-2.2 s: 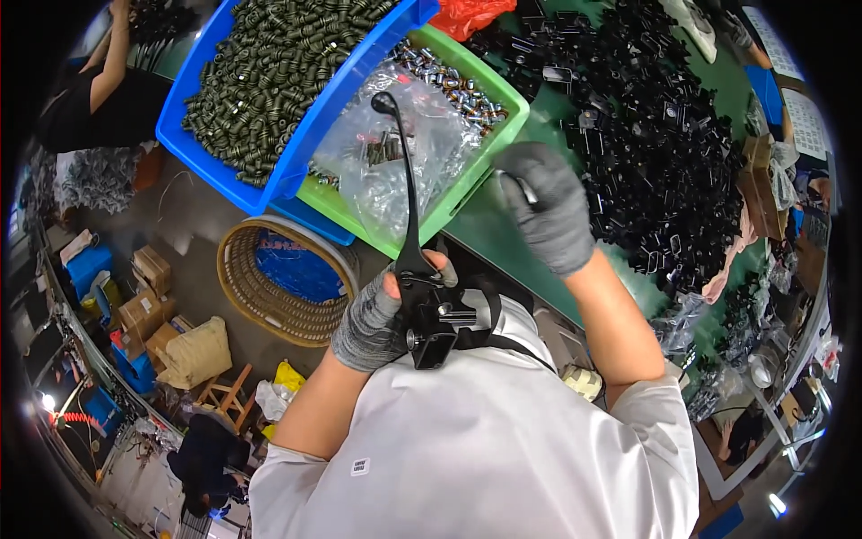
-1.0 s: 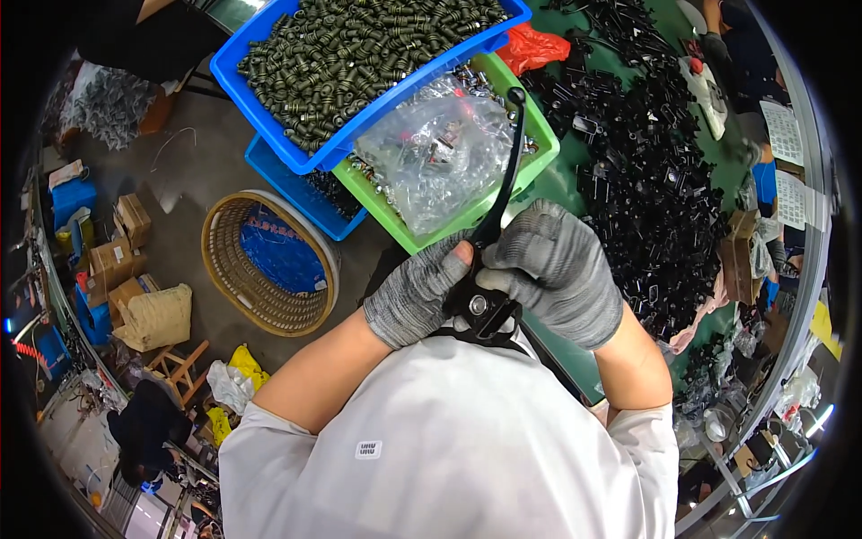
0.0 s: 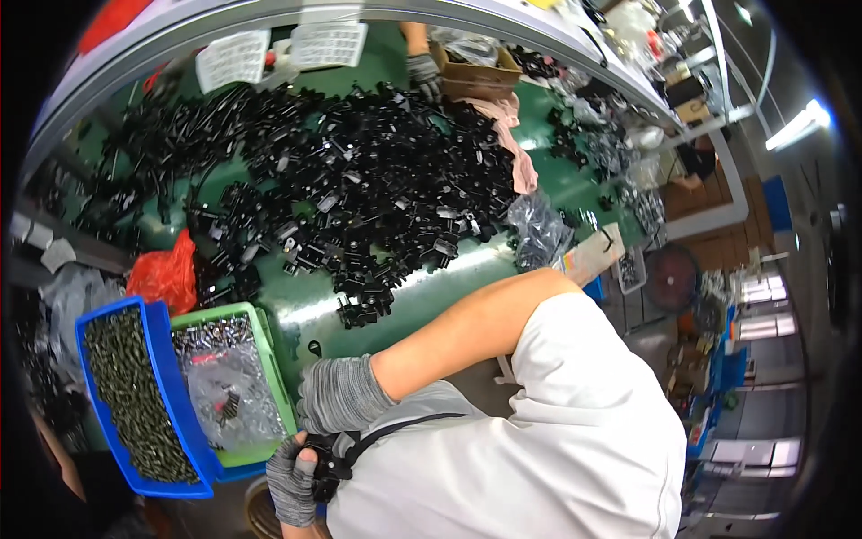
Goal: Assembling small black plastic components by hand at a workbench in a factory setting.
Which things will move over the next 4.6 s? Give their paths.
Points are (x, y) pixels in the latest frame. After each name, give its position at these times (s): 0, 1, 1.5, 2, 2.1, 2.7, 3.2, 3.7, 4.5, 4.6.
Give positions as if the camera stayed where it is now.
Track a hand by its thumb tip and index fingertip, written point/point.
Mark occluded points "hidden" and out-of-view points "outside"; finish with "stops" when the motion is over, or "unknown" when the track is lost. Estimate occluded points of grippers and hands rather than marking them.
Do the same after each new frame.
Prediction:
black brake lever assembly: (325, 461) (322, 403) (325, 390) hidden hidden hidden hidden hidden hidden hidden
black brake housing: hidden hidden hidden hidden hidden hidden (259, 327) (245, 348) (288, 365) (292, 375)
black brake lever: hidden hidden hidden hidden hidden hidden hidden hidden (240, 299) (266, 322)
left hand: (304, 447)/(310, 441) (337, 422)/(305, 389) (342, 396)/(307, 370) (308, 382)/(287, 366) (313, 382)/(295, 371) (315, 387)/(297, 380) (224, 337)/(263, 302) (214, 361)/(245, 323) (225, 366)/(275, 319) (228, 371)/(276, 324)
right hand: (329, 420)/(328, 411) (347, 373)/(331, 355) (349, 362)/(346, 349) (442, 126)/(450, 123) (434, 119)/(444, 113) (231, 185)/(236, 179) (229, 286)/(219, 286) (180, 201)/(191, 178) (249, 292)/(230, 287) (277, 315)/(256, 316)

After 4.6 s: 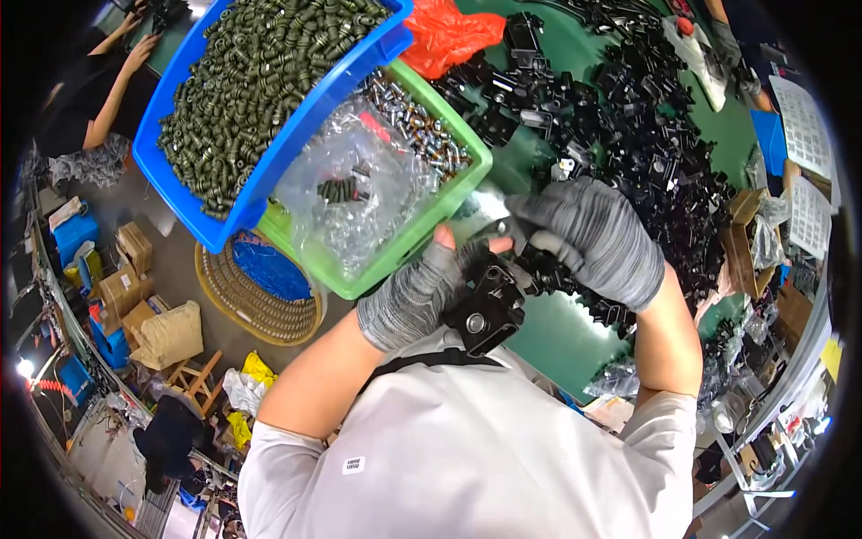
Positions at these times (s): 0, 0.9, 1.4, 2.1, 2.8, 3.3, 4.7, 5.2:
black brake housing: (486, 307) (424, 371) (360, 360) (359, 361) (391, 368) (385, 394) (384, 394) (378, 396)
black brake lever: (519, 226) (438, 315) (376, 276) (370, 270) (423, 274) (433, 357) (472, 361) (475, 356)
left hand: (443, 227)/(514, 231) (421, 334)/(460, 340) (338, 323)/(382, 316) (339, 326)/(381, 316) (382, 324)/(411, 330) (405, 372)/(422, 355) (419, 375)/(420, 343) (410, 378)/(407, 346)
right hand: (538, 241)/(517, 207) (465, 334)/(438, 315) (361, 180)/(357, 158) (359, 167)/(365, 147) (412, 358)/(397, 349) (451, 362)/(425, 338) (454, 372)/(447, 361) (447, 375)/(444, 365)

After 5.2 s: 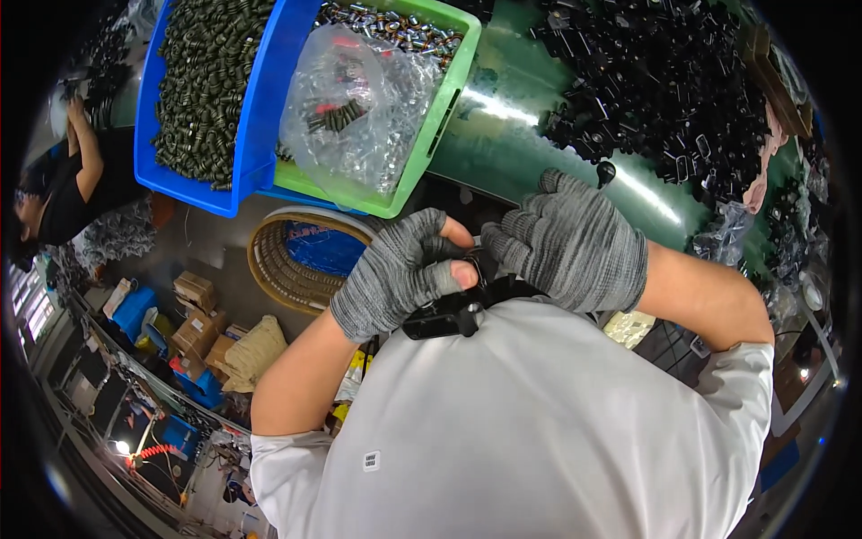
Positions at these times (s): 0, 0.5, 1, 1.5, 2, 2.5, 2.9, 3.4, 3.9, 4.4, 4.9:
black brake housing: (447, 310) (439, 236) (448, 241) (446, 220) (462, 224) (468, 209) (475, 217) (478, 219) (555, 105) hidden hidden
black brake lever: (545, 226) (518, 185) (509, 189) (512, 195) (524, 178) (534, 187) (536, 173) (542, 178) (619, 131) hidden hidden
left hand: (477, 273)/(466, 243) (452, 262)/(444, 182) (462, 265)/(450, 198) (469, 248)/(445, 190) (478, 248)/(458, 181) (493, 233)/(462, 178) (490, 238)/(471, 172) (498, 245)/(473, 176) (484, 204)/(437, 145) (493, 179)/(463, 147) (483, 181)/(458, 153)
right hand: (521, 259)/(514, 249) (521, 208)/(510, 171) (511, 200)/(497, 172) (520, 202)/(517, 180) (534, 193)/(522, 159) (537, 191)/(529, 170) (540, 182)/(531, 154) (547, 190)/(538, 158) (624, 129)/(620, 112) (748, 86)/(751, 95) outside

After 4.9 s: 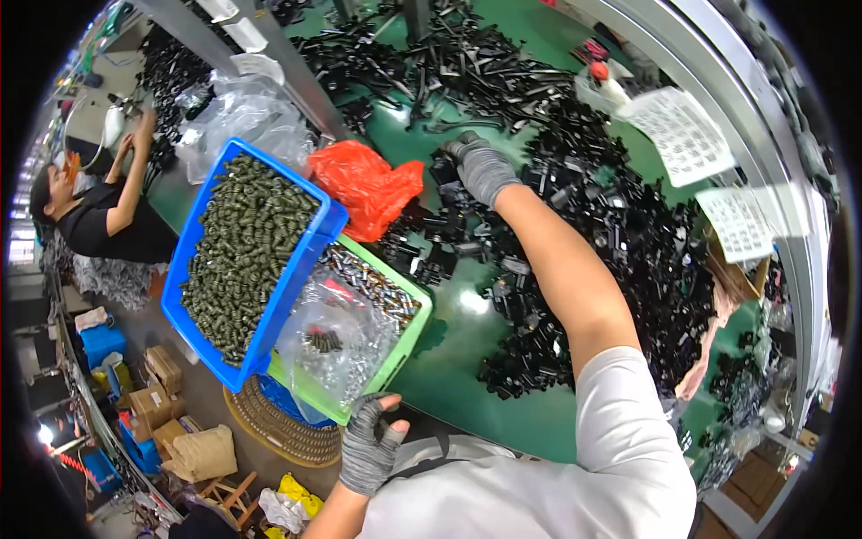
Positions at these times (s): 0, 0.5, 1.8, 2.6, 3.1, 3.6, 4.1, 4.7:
black brake housing: (454, 175) (449, 224) (437, 417) (396, 472) (337, 478) (334, 469) (350, 470) (359, 484)
black brake lever: hidden (433, 118) (448, 359) (389, 441) (306, 404) (299, 400) (321, 395) (365, 454)
left hand: (408, 422)/(396, 399) (387, 323)/(411, 292) (379, 358)/(459, 371) (381, 436)/(434, 437) (301, 454)/(356, 436) (294, 446)/(349, 426) (315, 440)/(365, 422) (347, 447)/(387, 452)
right hand: (466, 161)/(453, 150) (474, 221)/(473, 195) (476, 355)/(463, 341) (422, 438)/(406, 421) (340, 344)/(334, 336) (340, 333)/(340, 325) (348, 457)/(338, 451) (387, 452)/(370, 431)

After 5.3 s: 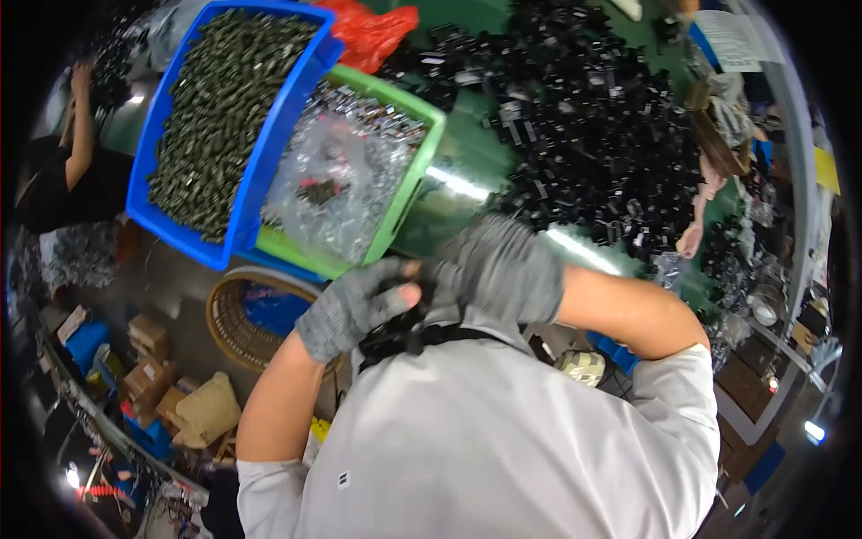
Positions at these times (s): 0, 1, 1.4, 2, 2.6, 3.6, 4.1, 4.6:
black brake housing: (400, 327) (441, 261) hidden hidden hidden hidden hidden hidden
black brake lever: (444, 276) (494, 234) hidden hidden hidden hidden hidden hidden
black brake housing: hidden hidden hidden hidden (487, 30) (452, 194) (469, 195) (488, 252)
black brake lever: hidden hidden hidden hidden hidden (414, 1) (483, 127) (494, 188)
left hand: (416, 291)/(415, 268) (446, 288)/(429, 225) (433, 249)/(414, 214) (449, 238)/(434, 215) (464, 178)/(456, 163) (433, 171)/(458, 159) (398, 138)/(479, 154) (467, 200)/(506, 214)
right hand: (451, 286)/(436, 267) (491, 246)/(486, 222) (668, 134)/(667, 125) (540, 44)/(535, 28) (495, 47)/(481, 25) outside (496, 124)/(473, 110) (516, 193)/(485, 182)

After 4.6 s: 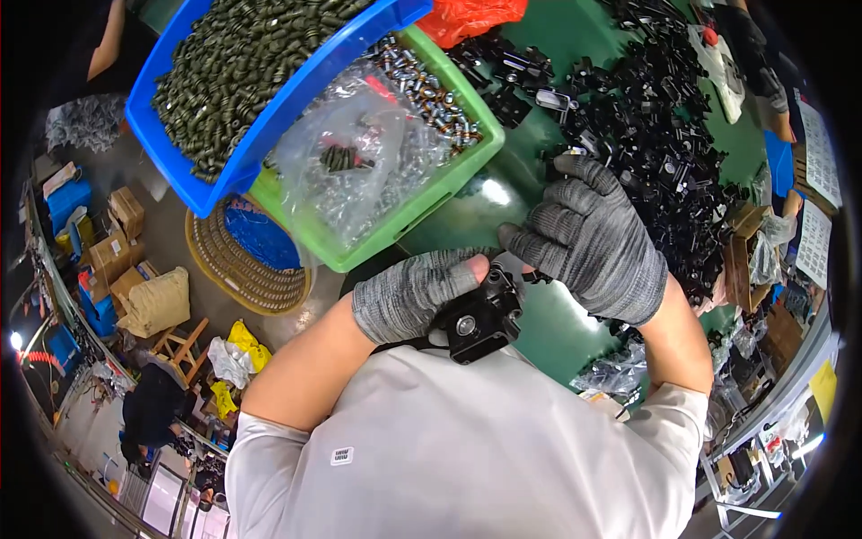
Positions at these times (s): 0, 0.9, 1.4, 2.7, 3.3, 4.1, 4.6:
black brake housing: (481, 315) (323, 349) (320, 336) (360, 345) (405, 306) (661, 213) hidden
black brake lever: (519, 253) (315, 234) (294, 214) (404, 312) (478, 277) (670, 257) hidden
left hand: (485, 258)/(517, 277) (281, 324)/(343, 292) (272, 307)/(338, 275) (373, 336)/(374, 308) (396, 344)/(403, 262) (534, 272)/(521, 176) (464, 260)/(459, 221)
right hand: (537, 269)/(512, 243) (343, 150)/(354, 136) (353, 206)/(362, 180) (412, 329)/(405, 311) (478, 291)/(487, 270) (670, 263)/(668, 251) (707, 179)/(715, 175)

